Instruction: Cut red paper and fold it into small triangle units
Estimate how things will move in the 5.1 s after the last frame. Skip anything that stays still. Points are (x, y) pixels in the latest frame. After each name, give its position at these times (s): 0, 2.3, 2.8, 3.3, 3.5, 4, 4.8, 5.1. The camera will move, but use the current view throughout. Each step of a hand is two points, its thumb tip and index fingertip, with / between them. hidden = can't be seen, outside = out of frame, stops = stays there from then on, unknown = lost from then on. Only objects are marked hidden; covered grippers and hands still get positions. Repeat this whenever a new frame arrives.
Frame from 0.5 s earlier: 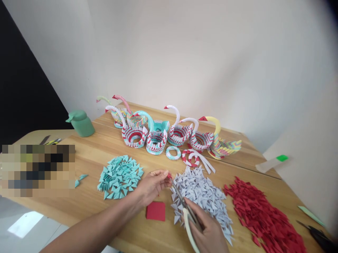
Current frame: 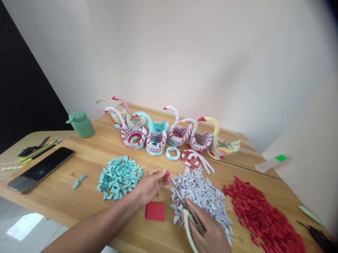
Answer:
white-handled scissors: (189, 214) (244, 237) stops
left hand: (167, 171)/(168, 175) (158, 178)/(156, 182) (152, 180)/(155, 181) (152, 180)/(156, 182) (150, 178)/(155, 180) (150, 180)/(153, 181) (153, 186)/(158, 187) (154, 188)/(159, 188)

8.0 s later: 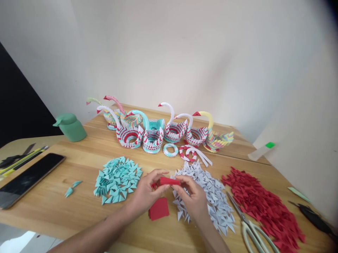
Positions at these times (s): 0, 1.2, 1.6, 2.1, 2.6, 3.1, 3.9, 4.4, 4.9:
left hand: (169, 185)/(169, 174) (168, 184)/(170, 185) (170, 184)/(170, 184) (172, 185)/(168, 189) (169, 181)/(166, 185) (164, 174)/(163, 180) (166, 182)/(163, 190) (165, 184)/(164, 192) (167, 184)/(168, 190)
right hand: (175, 184)/(174, 179) (174, 184)/(173, 179) (175, 183)/(175, 174) (173, 184)/(173, 173) (176, 182)/(177, 172) (173, 186)/(172, 174) (172, 183)/(168, 186) (171, 183)/(171, 186) (172, 183)/(170, 176)

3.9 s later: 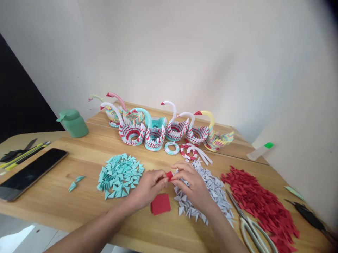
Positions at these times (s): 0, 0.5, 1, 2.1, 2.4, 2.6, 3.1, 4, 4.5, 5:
red paper sheet: (169, 176) (171, 178) (172, 178) (172, 178) (173, 180) (172, 181) (172, 182) (174, 184) (174, 180) (173, 183)
left hand: (169, 178)/(166, 186) (168, 180)/(166, 188) (169, 180)/(170, 186) (171, 179)/(169, 183) (173, 180)/(170, 183) (170, 176)/(169, 182) (171, 179)/(168, 183) (171, 184)/(171, 189) (171, 183)/(170, 189) (172, 181)/(172, 187)
right hand: (174, 179)/(171, 182) (174, 179)/(173, 182) (174, 179)/(172, 173) (176, 178)/(176, 182) (178, 177)/(177, 183) (178, 178)/(177, 184) (175, 180)/(171, 177) (178, 182)/(177, 188) (176, 180)/(174, 181) (177, 179)/(173, 183)

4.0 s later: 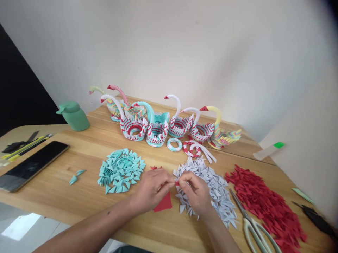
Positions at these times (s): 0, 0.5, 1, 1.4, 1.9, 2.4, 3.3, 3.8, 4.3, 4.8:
red paper sheet: (176, 183) (176, 179) (175, 182) (174, 174) (170, 175) (170, 171) (170, 172) (168, 173) (173, 176) (168, 178)
left hand: (173, 182)/(174, 188) (173, 181)/(172, 187) (175, 180)/(175, 185) (173, 175)/(171, 173) (172, 171)/(170, 176) (170, 172)/(168, 181) (172, 176)/(170, 186) (175, 177)/(171, 183) (171, 176)/(168, 179) (172, 172)/(167, 179)
right hand: (181, 180)/(180, 187) (178, 178)/(177, 180) (180, 178)/(176, 181) (181, 177)/(176, 169) (179, 179)/(170, 179) (177, 176)/(175, 178) (178, 173)/(178, 177) (176, 176)/(175, 170) (176, 174)/(175, 177) (178, 177)/(173, 176)

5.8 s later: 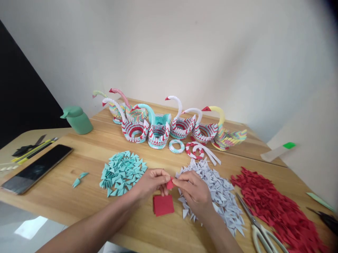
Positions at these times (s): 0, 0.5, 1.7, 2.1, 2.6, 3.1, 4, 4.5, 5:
red paper sheet: (170, 183) (170, 183) (176, 177) (177, 177) (179, 183) (174, 180) (173, 181) (173, 182) (173, 179)
left hand: (173, 176)/(170, 182) (173, 175)/(169, 181) (173, 179)/(170, 186) (174, 180)/(170, 186) (174, 186)/(173, 194) (172, 173)/(171, 184) (174, 177)/(171, 184) stops
right hand: (181, 182)/(172, 182) (181, 182)/(172, 179) (180, 178)/(179, 184) (184, 173)/(181, 181) (180, 176)/(180, 187) (181, 181)/(175, 179) (180, 176)/(174, 182) (176, 180)/(175, 184) (174, 179)/(175, 185)

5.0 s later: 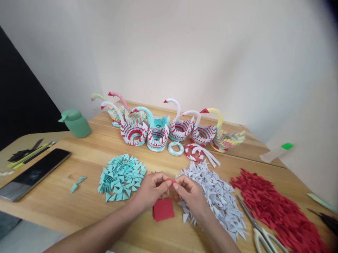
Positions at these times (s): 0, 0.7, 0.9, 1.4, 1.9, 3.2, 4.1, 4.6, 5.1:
red paper sheet: (173, 182) (169, 186) (169, 188) (172, 182) (172, 184) (174, 184) (173, 188) (179, 188) (178, 190)
left hand: (174, 181)/(169, 186) (172, 180)/(168, 187) (173, 182)/(169, 189) (171, 186)/(172, 192) (173, 189)/(172, 190) (170, 183)/(168, 189) (173, 189)/(170, 196) (176, 191)/(175, 194) (176, 190)/(174, 196)
right hand: (174, 182)/(175, 188) (178, 188)/(172, 189) (178, 188)/(172, 189) (177, 182)/(177, 184) (175, 184)/(172, 179) (177, 180)/(177, 187) (176, 182)/(178, 192) (179, 179)/(181, 191) (177, 181)/(180, 193)

